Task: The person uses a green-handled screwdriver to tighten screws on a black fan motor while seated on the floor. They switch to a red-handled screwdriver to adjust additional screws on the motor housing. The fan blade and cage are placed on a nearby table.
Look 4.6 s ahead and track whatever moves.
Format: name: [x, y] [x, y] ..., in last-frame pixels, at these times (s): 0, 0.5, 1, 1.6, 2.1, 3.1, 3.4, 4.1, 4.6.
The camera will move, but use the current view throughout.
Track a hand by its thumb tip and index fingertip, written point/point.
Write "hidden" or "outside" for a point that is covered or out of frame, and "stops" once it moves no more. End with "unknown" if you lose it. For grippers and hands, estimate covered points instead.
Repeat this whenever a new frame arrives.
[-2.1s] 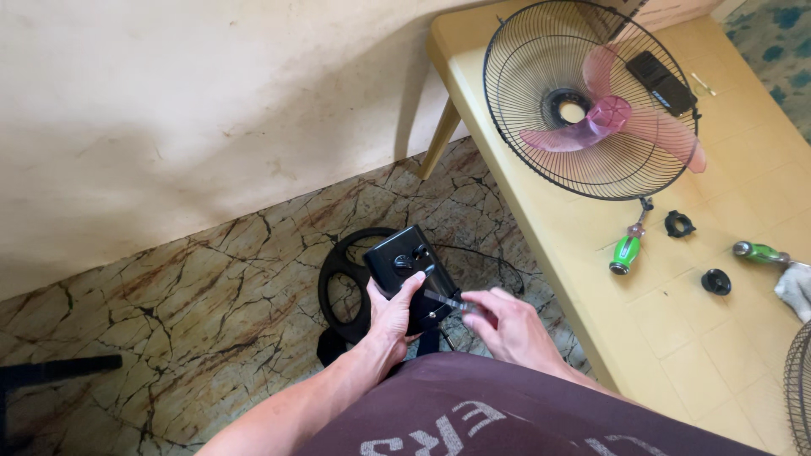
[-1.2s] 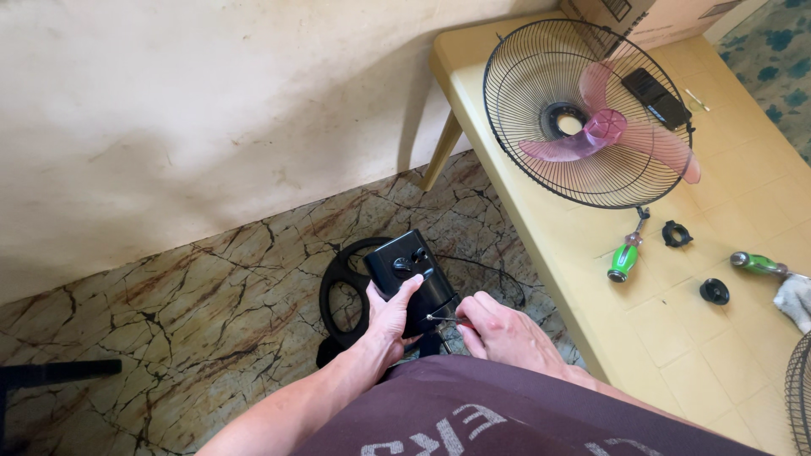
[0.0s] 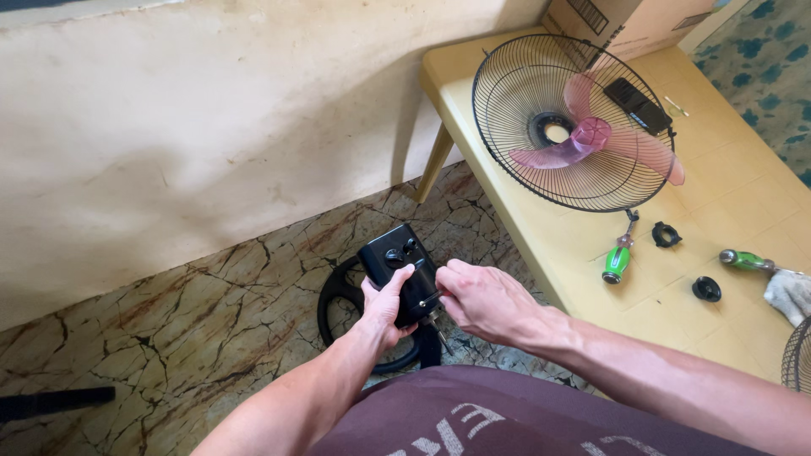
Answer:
right hand: [445, 298]/[452, 293] [433, 291]/[430, 285] [433, 299]/[434, 290] [427, 302]/[434, 285] [426, 297]/[425, 283] [427, 294]/[421, 285] [415, 306]/[440, 299] [415, 308]/[432, 287] [411, 308]/[434, 295]

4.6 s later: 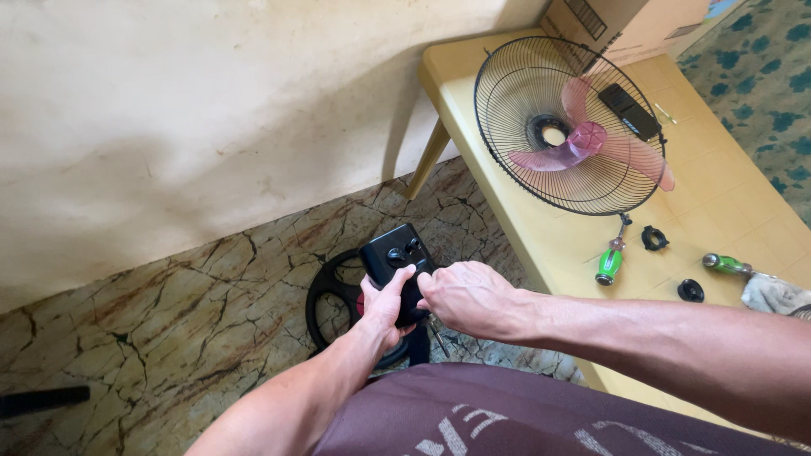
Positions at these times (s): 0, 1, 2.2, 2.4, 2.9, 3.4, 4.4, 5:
red-handled screwdriver: hidden hidden hidden [432, 302] [433, 305] [434, 309] [448, 284] [464, 296]
small silver screw: hidden [423, 306] [423, 306] [420, 303] [419, 309] [417, 308] [418, 308] [439, 313]
left hand: [411, 268]/[378, 269] [412, 268]/[379, 269] [409, 267]/[377, 270] [407, 267]/[377, 271] [406, 272]/[374, 274] [403, 271]/[367, 276] [403, 274]/[363, 276] [413, 282]/[373, 283]
right hand: [421, 306]/[444, 294] [443, 299]/[439, 289] [439, 296]/[444, 292] [427, 306]/[454, 303] [427, 301]/[437, 292] [453, 310]/[452, 305] [458, 294]/[471, 299] [442, 304]/[455, 310]

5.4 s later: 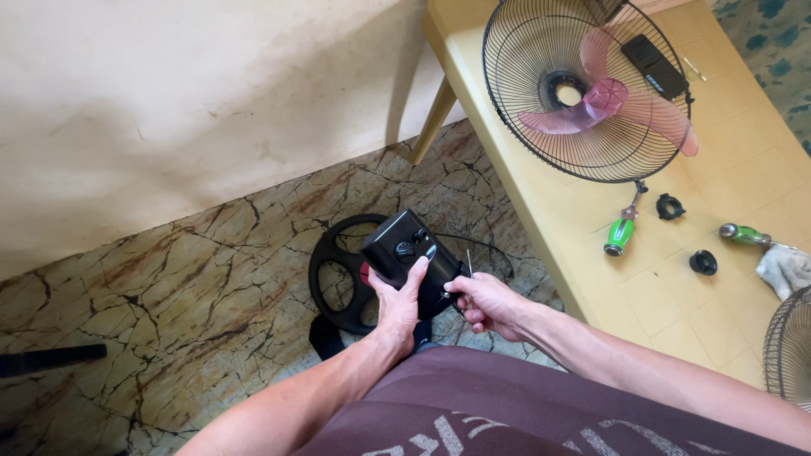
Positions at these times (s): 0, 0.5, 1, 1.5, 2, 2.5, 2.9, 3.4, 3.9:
black fan motor housing: [413, 261] [407, 259] [406, 254] [401, 251] [398, 250] [397, 246] [398, 246] [406, 250] [412, 259]
red-handled screwdriver: [471, 276] [466, 277] [463, 268] [461, 264] [461, 261] [462, 261] [463, 264] [465, 271] [465, 280]
small silver screw: [446, 295] [439, 295] [437, 284] [435, 282] [436, 281] [433, 277] [436, 279] [440, 284] [438, 297]
left hand: [423, 260]/[381, 260] [415, 260]/[374, 259] [413, 252]/[374, 254] [403, 244]/[372, 252] [395, 242]/[373, 250] [396, 238]/[376, 246] [398, 240]/[374, 247] [407, 248]/[372, 249] [414, 258]/[375, 255]
right hand: [449, 285]/[463, 293] [440, 281]/[456, 297] [437, 271]/[451, 288] [436, 271]/[455, 286] [439, 271]/[453, 284] [437, 267]/[452, 279] [439, 269]/[453, 281] [441, 277]/[459, 290] [444, 288]/[450, 299]

